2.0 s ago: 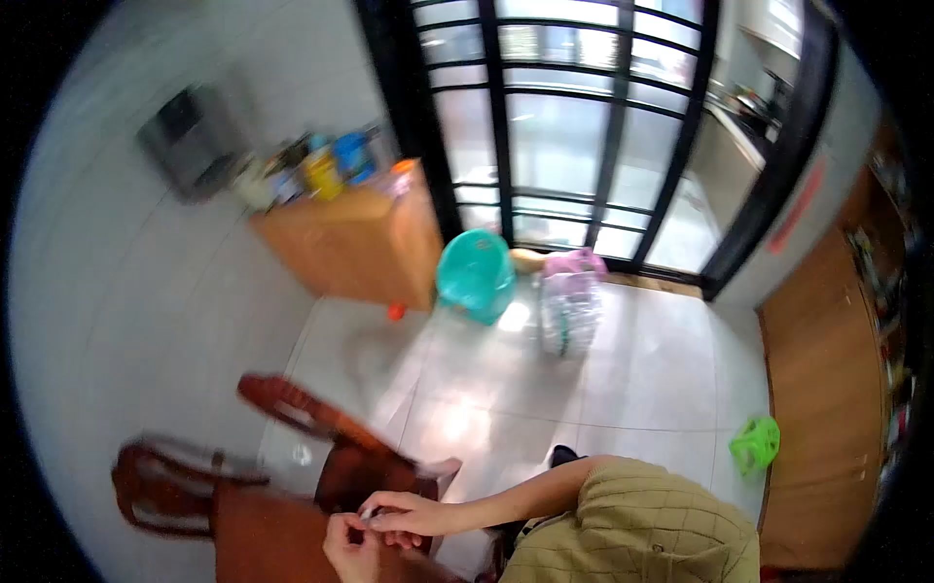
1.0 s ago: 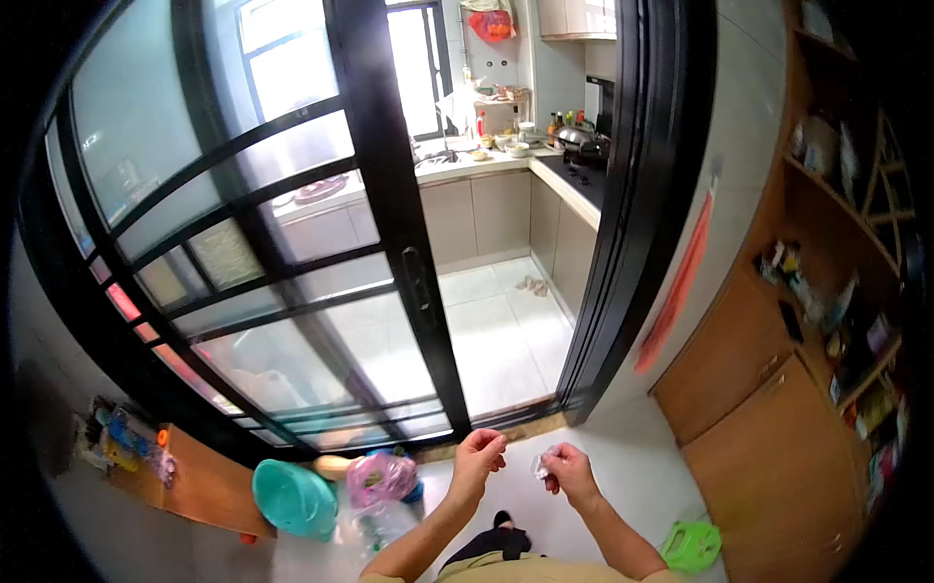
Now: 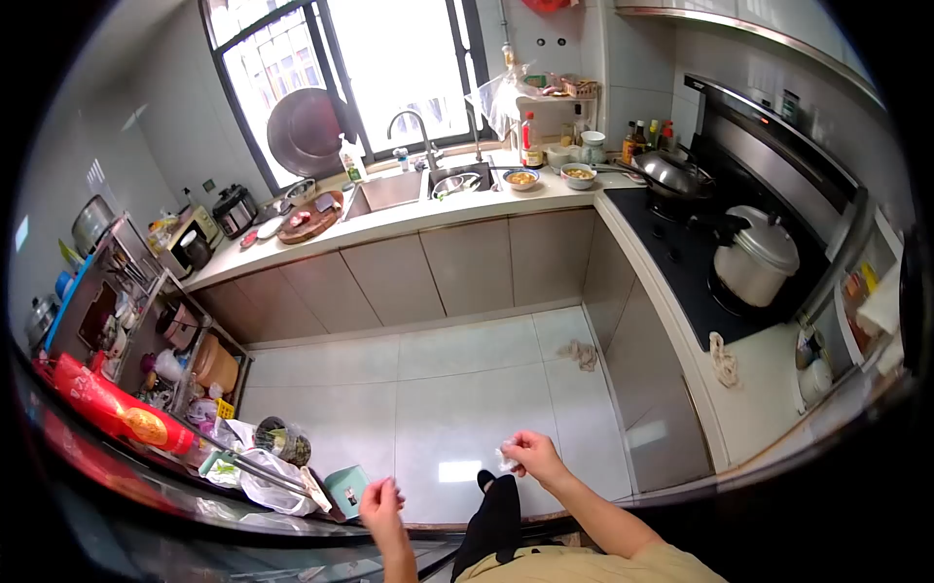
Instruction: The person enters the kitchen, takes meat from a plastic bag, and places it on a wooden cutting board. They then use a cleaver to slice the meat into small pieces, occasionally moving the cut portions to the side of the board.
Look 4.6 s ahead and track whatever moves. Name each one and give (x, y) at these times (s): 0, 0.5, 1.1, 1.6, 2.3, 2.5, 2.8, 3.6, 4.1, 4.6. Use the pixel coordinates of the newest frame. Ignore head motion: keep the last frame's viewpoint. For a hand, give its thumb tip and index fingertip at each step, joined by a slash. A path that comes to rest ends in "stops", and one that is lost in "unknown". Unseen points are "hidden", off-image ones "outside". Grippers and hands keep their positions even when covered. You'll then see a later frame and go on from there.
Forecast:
small crumpled plastic bag: (506, 458) (453, 325) (455, 238) (404, 231) (260, 259) (232, 274) (239, 272) (384, 250) (492, 235) (677, 138)
left hand: (388, 480)/(390, 481) (348, 379)/(351, 381) (390, 201)/(391, 208) (370, 171)/(365, 164) (258, 263)/(255, 260) (231, 276)/(228, 276) (236, 271)/(236, 271) (382, 248)/(382, 246) (480, 236)/(483, 234) (615, 183)/(623, 180)
right hand: (501, 447)/(503, 448) (449, 318)/(451, 320) (452, 234)/(454, 234) (403, 226)/(404, 227) (260, 260)/(260, 259) (233, 274)/(233, 274) (241, 272)/(241, 273) (385, 251)/(387, 252) (494, 236)/(496, 237) (681, 142)/(682, 141)

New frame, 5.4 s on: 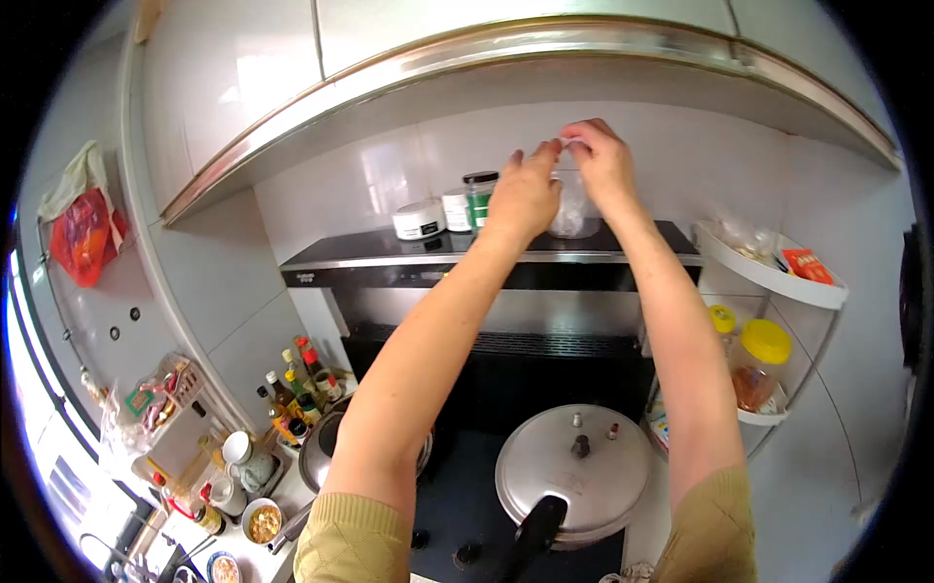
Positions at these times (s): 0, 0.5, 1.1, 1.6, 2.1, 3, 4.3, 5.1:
left hand: (553, 185)/(551, 143) (471, 365)/(464, 341) unknown
right hand: (575, 144)/(567, 133) (414, 264)/(407, 243) unknown

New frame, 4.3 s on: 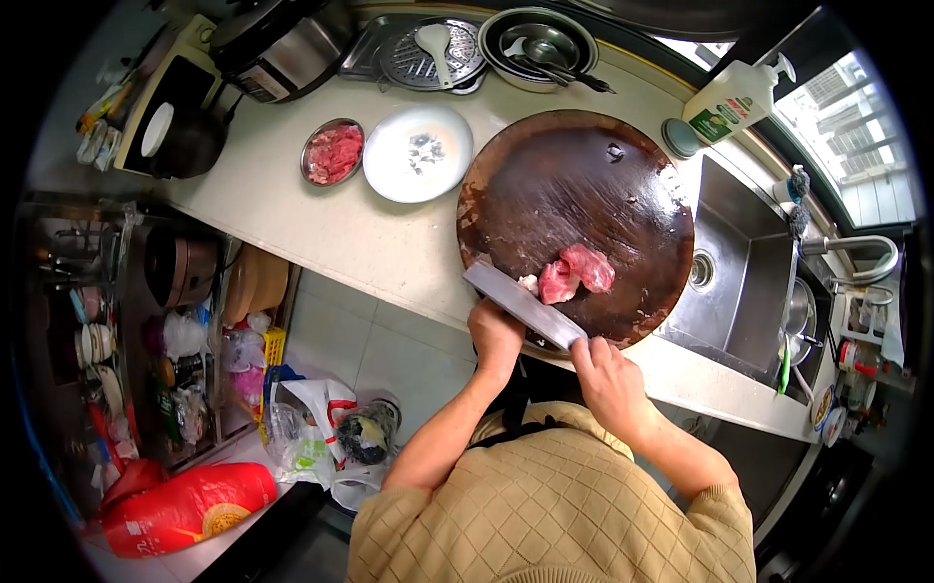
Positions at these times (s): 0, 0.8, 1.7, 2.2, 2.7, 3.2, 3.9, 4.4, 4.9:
steel cleaver: (522, 305) (483, 214) (504, 203) (488, 283) (594, 230) (578, 213) (572, 205) (550, 210) (564, 210)
fatty piece of raw pork: (556, 283) (556, 283) (556, 283) (556, 283) (551, 230) (543, 232) (527, 247) (532, 267) (527, 260)
thick red chunk of raw pork: (588, 267) (588, 267) (588, 267) (588, 267) (588, 267) (588, 267) (588, 217) (577, 194) (577, 194)
small pale scrap of pork fat: (528, 284) (516, 307) (342, 465) hidden hidden hidden hidden hidden hidden
left hand: (522, 293)/(518, 291) (505, 312)/(502, 312) (349, 462)/(343, 461) (415, 361)/(407, 341) (557, 242)/(548, 224) (566, 233)/(547, 222) (522, 238)/(521, 229) (536, 258)/(530, 248) (519, 240)/(535, 244)
right hand: (586, 371)/(580, 340) (535, 283)/(538, 268) (545, 275)/(543, 251) (542, 341)/(542, 322) (620, 307)/(627, 284) (606, 302)/(615, 293) (594, 278)/(602, 274) (593, 284)/(599, 280) (594, 286)/(599, 279)

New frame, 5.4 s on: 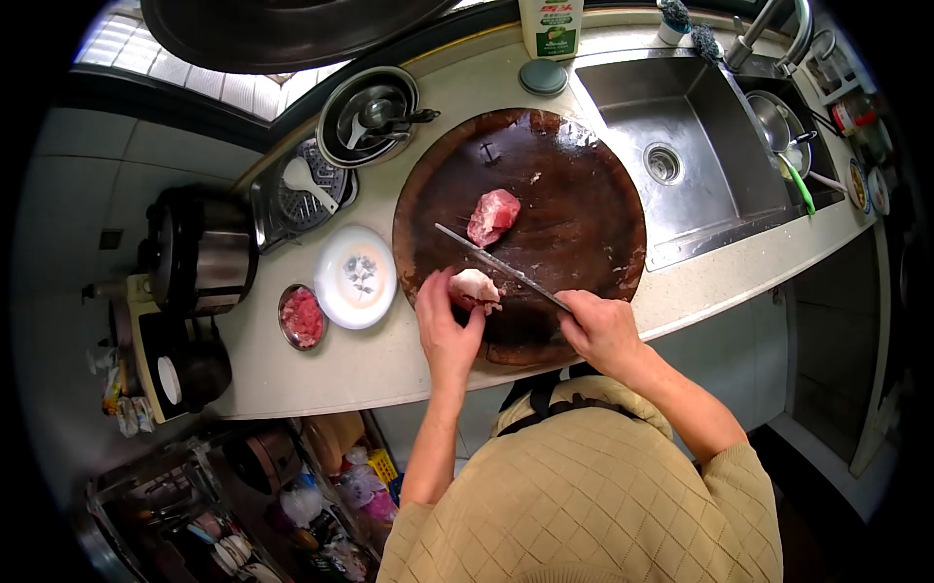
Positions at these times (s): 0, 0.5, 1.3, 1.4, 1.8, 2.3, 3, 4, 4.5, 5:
steel cleaver: (496, 264) (471, 298) (493, 303) (510, 308) (445, 288) (484, 260) (439, 267) (474, 306) (448, 272) (498, 303)
left hand: (475, 299)/(456, 282) (504, 307)/(496, 288) (498, 302)/(493, 291) (502, 303)/(492, 287) (497, 301)/(485, 289) (491, 299)/(489, 299) (494, 300)/(491, 296) (498, 303)/(487, 292) (491, 304)/(486, 294) (498, 300)/(485, 290)
right hand: (563, 314)/(561, 300) (551, 335)/(544, 317) (577, 337)/(570, 322) (590, 342)/(579, 325) (527, 313)/(518, 302) (552, 296)/(548, 284) (515, 293)/(506, 279) (563, 327)/(539, 306) (531, 296)/(510, 277) (574, 330)/(556, 314)

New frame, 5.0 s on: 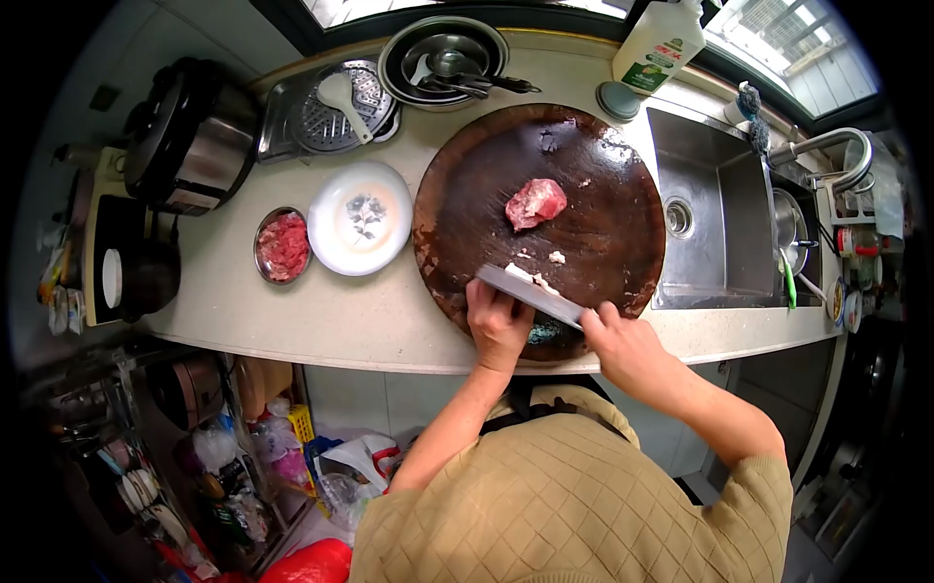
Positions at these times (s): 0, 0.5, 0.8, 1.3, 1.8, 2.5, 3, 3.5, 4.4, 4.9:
steel cleaver: (531, 294) (512, 276) (521, 240) (476, 264) (527, 245) (480, 269) (540, 300) (528, 281) (554, 300) (540, 263)
fatty piece of raw pork: (519, 281) (526, 284) (530, 285) (531, 287) (532, 289) (529, 284) (527, 281) (533, 297) (538, 293) (540, 291)
left hand: (527, 291)/(521, 277) (526, 292)/(525, 280) (534, 297)/(536, 293) (541, 298)/(535, 283) (533, 300)/(535, 293) (534, 297)/(536, 287) (535, 302)/(524, 283) (528, 296)/(525, 290) (544, 295)/(540, 282) (543, 296)/(538, 297)
right hand: (597, 342)/(588, 321) (575, 318)/(570, 302) (586, 301)/(581, 281) (557, 318)/(546, 296) (589, 299)/(586, 281) (564, 301)/(556, 284) (608, 333)/(601, 317) (598, 321)/(590, 296) (605, 351)/(601, 335) (597, 328)/(594, 308)

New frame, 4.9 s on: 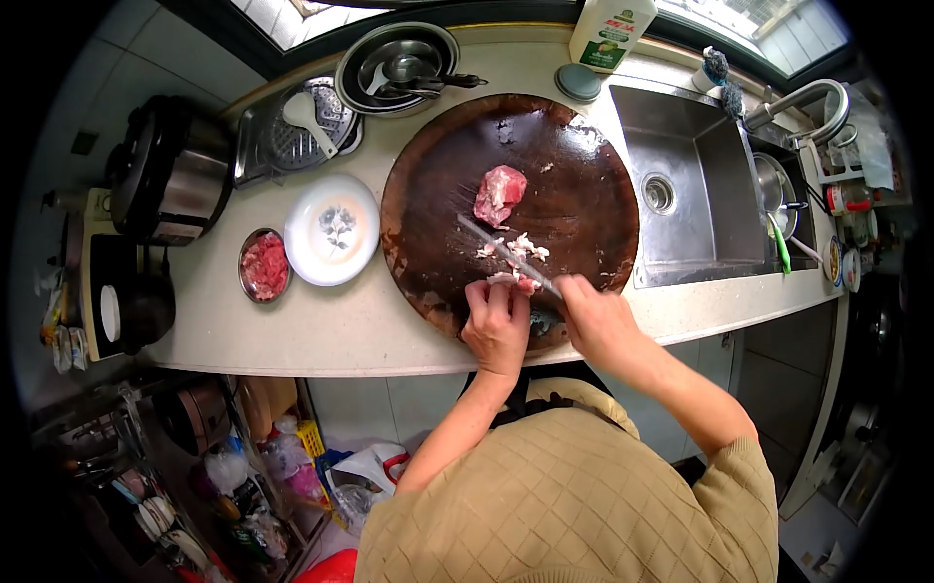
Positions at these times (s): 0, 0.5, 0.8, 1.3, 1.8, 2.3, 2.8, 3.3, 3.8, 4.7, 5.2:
steel cleaver: (505, 254) (479, 250) (530, 258) (542, 280) (533, 271) (513, 290) (500, 284) (486, 266) (520, 297) (488, 281) (517, 292)
right hand: (571, 313)/(565, 293) (551, 295)/(546, 278) (590, 316)/(590, 298) (607, 325)/(604, 312) (603, 331)/(596, 313) (576, 337)/(567, 319) (580, 329)/(569, 312) (559, 310)/(551, 294) (592, 343)/(577, 322) (555, 321)/(541, 301) (587, 331)/(571, 312)

